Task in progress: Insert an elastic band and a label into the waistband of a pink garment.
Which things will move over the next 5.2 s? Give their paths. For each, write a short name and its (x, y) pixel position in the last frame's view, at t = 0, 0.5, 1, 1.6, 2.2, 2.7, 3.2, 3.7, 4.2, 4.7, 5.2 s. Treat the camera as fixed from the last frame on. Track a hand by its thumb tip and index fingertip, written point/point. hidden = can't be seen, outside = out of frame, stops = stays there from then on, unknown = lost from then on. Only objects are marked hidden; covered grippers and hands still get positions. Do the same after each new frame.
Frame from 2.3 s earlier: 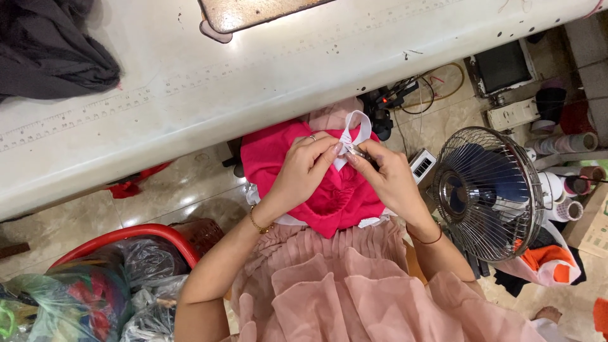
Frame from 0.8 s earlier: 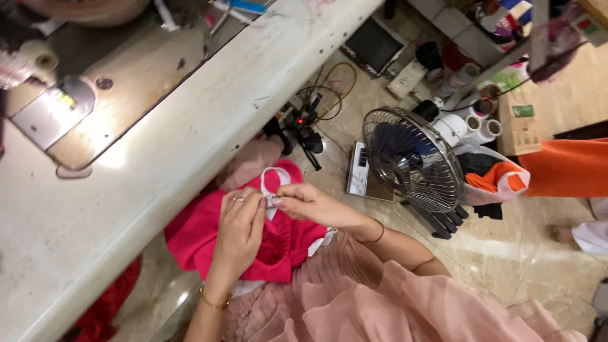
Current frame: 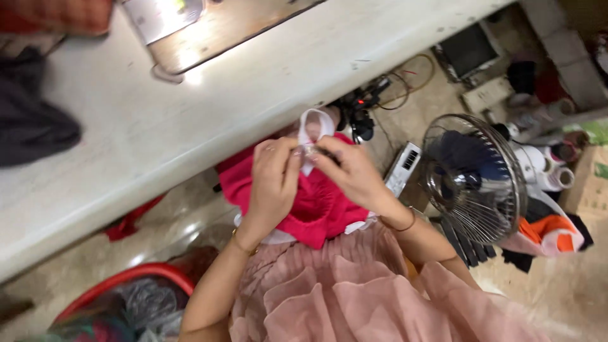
pink garment: (299, 198) (294, 199) (294, 202) (296, 196) (307, 203) (337, 221) (325, 218) (322, 209) (331, 205) (350, 199) (352, 195)
white elastic band: (310, 135) (305, 141) (306, 143) (314, 143) (344, 164) (364, 195) (349, 197) (349, 186) (357, 173) (385, 175) (388, 160)
metal thread snips: (325, 154) (321, 153) (316, 154) (355, 102) (349, 61) (295, 72) (277, 61) (284, 50) (373, 167) (411, 179) (396, 188)
left hand: (296, 152)/(299, 147) (298, 155)/(299, 153) (298, 155)/(301, 153) (299, 150)/(305, 145) (331, 166)/(335, 166) (359, 184)/(364, 174) (352, 183)/(355, 176) (355, 176)/(357, 165) (357, 163)/(362, 151) (372, 169)/(382, 164) (387, 159)/(391, 148)
right hand: (312, 159)/(313, 154) (310, 155)/(311, 158) (316, 160)/(315, 167) (338, 94)/(328, 83) (354, 56)/(350, 39) (296, 70)/(288, 52) (269, 71)/(277, 44) (290, 41)/(288, 25) (370, 174)/(369, 159) (398, 172)/(399, 168) (373, 183)/(390, 174)

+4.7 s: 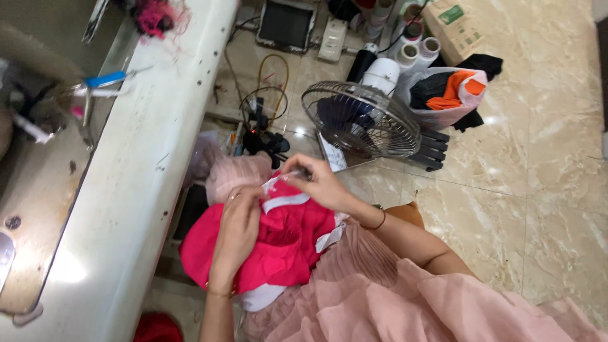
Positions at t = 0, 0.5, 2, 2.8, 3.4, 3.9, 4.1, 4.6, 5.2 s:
pink garment: (266, 237) (261, 237) (260, 243) (260, 243) (270, 230) (254, 236) (248, 244) (245, 247) (224, 265)
white elastic band: (275, 194) (261, 185) (258, 194) (261, 193) (273, 194) (251, 197) (236, 202) (208, 224) (176, 255)
metal thread snips: (299, 174) (287, 199) (268, 180) (273, 180) (277, 171) (281, 162) (248, 188) (218, 213) (203, 236)
left hand: (258, 202)/(262, 190) (261, 185)/(256, 174) (248, 190)/(253, 185) (253, 190)/(255, 184) (263, 188)/(262, 183) (238, 193)/(235, 189) (220, 204)/(219, 198) (198, 226)/(208, 224) (163, 257)/(174, 246)
right hand: (284, 180)/(284, 175) (269, 211)/(271, 195) (267, 189)/(276, 178) (271, 189)/(280, 178) (397, 57)/(402, 35) (293, 165)/(283, 151) (253, 196)/(251, 181) (223, 220)/(220, 204) (210, 242)/(204, 228)

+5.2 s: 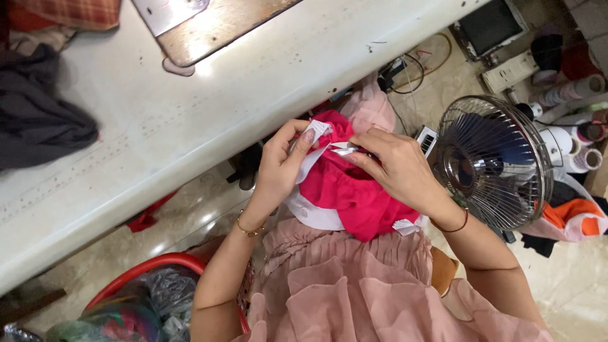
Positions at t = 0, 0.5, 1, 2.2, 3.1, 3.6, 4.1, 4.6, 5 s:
pink garment: (344, 185) (340, 183) (345, 183) (346, 183) (350, 186) (364, 188) (365, 188) (364, 188) (371, 187)
white elastic band: (315, 141) (311, 137) (318, 135) (325, 135) (346, 130) (386, 140) (401, 152) stops
metal thread snips: (348, 147) (335, 138) (342, 136) (349, 135) (365, 138) (400, 152) (404, 162) (405, 164) (404, 168)
left hand: (310, 133)/(317, 132) (306, 134)/(315, 127) (314, 132)/(323, 124) (322, 132)/(330, 129) (347, 138)/(348, 138) (385, 152)/(383, 153) (397, 158)/(399, 151) (393, 154)/(392, 150) (394, 160)/(392, 156)
right hand: (351, 158)/(353, 142) (335, 149)/(342, 137) (343, 146)/(351, 135) (347, 144)/(358, 134) (364, 146)/(373, 140) (394, 156)/(395, 148) (404, 164)/(395, 161) (406, 166)/(396, 159) (405, 170)/(394, 167)

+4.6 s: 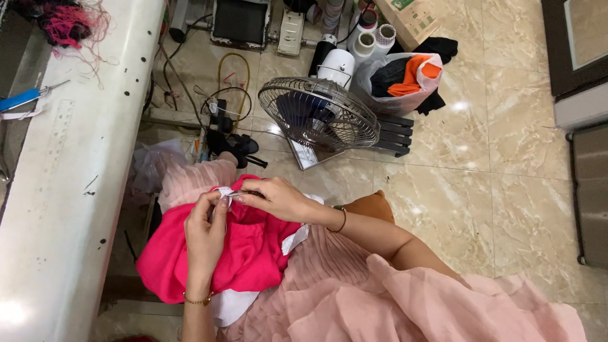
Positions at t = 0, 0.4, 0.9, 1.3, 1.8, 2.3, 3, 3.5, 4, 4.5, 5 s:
white elastic band: (224, 195) (224, 196) (216, 198) (214, 200) (216, 200) (216, 198) (210, 197) stops
metal thread snips: (243, 194) (245, 198) (237, 199) stops
left hand: (225, 199)/(225, 195) (228, 205)/(227, 200) (220, 207)/(217, 202) (219, 209)/(217, 206) (222, 209)/(217, 205) (217, 209)/(214, 203) (212, 209)/(207, 201) (212, 205)/(209, 200) (211, 207)/(201, 195) (212, 207)/(205, 202) (216, 209)/(209, 202)
right hand: (240, 198)/(238, 195) (242, 202)/(241, 202) (233, 203)/(231, 201) (233, 207)/(231, 208) (235, 206)/(234, 207) (234, 207)/(231, 205) (229, 210)/(226, 207) (230, 205)/(230, 207) (227, 207)/(227, 206) (228, 208)/(229, 209) (231, 207)/(232, 208)

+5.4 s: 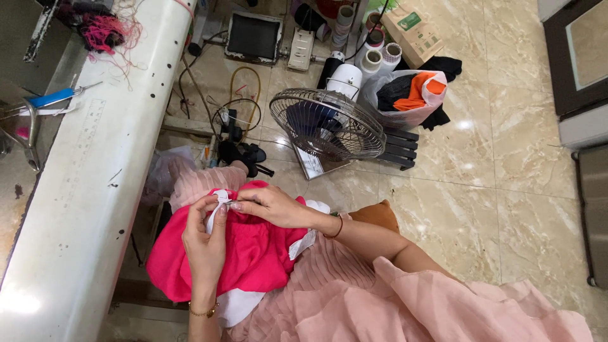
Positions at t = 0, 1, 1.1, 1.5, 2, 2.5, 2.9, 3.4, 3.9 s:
white elastic band: (219, 201) (223, 195) (223, 194) (222, 195) (221, 194) (220, 193) (219, 194) (227, 191) (224, 196)
metal thread snips: (238, 201) (239, 196) (238, 195) (238, 197) (242, 194) (244, 190) (240, 191) (249, 190) (243, 196)
right hand: (236, 206)/(235, 208) (238, 200)/(240, 205) (238, 200)/(240, 204) (236, 201)/(240, 205) (240, 202)/(239, 195) (240, 198)/(247, 197) (240, 191)/(255, 204) (244, 195)/(250, 199) (239, 201)/(240, 202)

